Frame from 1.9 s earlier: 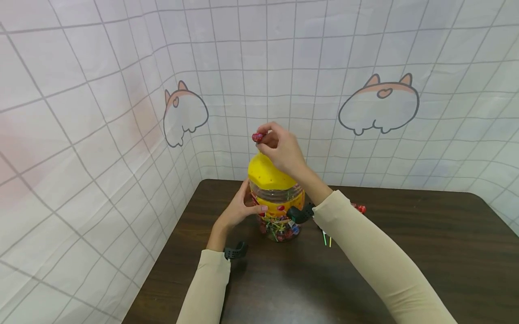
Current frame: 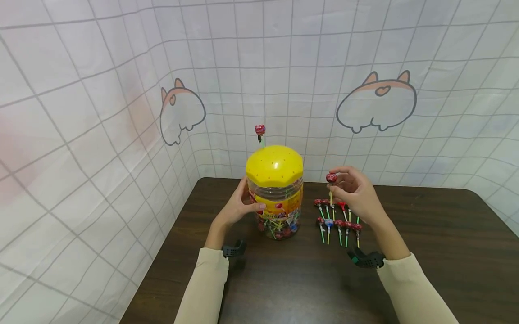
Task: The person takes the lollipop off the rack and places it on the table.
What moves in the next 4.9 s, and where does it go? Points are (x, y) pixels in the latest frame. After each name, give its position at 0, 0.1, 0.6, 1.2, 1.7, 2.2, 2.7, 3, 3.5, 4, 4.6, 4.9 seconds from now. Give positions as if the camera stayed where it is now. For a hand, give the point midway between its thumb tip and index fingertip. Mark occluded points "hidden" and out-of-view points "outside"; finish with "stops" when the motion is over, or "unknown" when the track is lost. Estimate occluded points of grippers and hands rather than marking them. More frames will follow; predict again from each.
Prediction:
red lollipop with yellow stick: (331, 183) (335, 184) (350, 192) (368, 198) (372, 205) (370, 212) (370, 212) (370, 211) (368, 214) stops
right hand: (326, 179) (329, 181) (343, 190) (361, 195) (366, 202) (364, 208) (363, 209) (363, 209) (362, 211) (361, 211) (362, 204) (350, 188)

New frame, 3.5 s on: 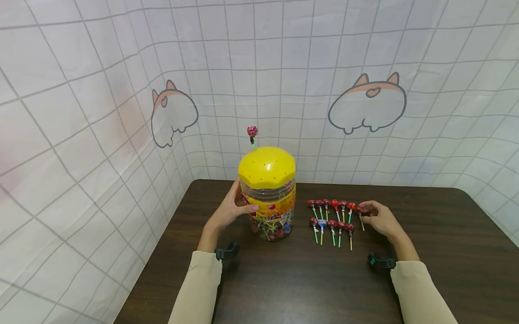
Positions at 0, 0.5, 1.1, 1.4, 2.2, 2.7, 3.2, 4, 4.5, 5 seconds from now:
red lollipop with green stick: (252, 135) (252, 135) (252, 135) (252, 135) (252, 135) (253, 136) (253, 135) (270, 136) (292, 153) (312, 168)
right hand: (354, 210) (353, 210) (355, 204) (342, 188) (266, 142) (254, 135) (253, 133) (267, 135) (287, 153) (307, 166)

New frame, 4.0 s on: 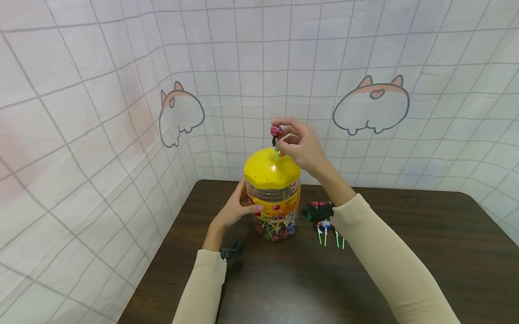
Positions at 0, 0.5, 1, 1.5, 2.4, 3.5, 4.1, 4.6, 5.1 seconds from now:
red lollipop with green stick: (276, 136) (297, 153) (317, 167) (340, 181) (366, 223) (364, 234) (363, 236) stops
right hand: (273, 135) (293, 152) (312, 165) (333, 179) (359, 219) (356, 230) (356, 232) (355, 231) (362, 224)

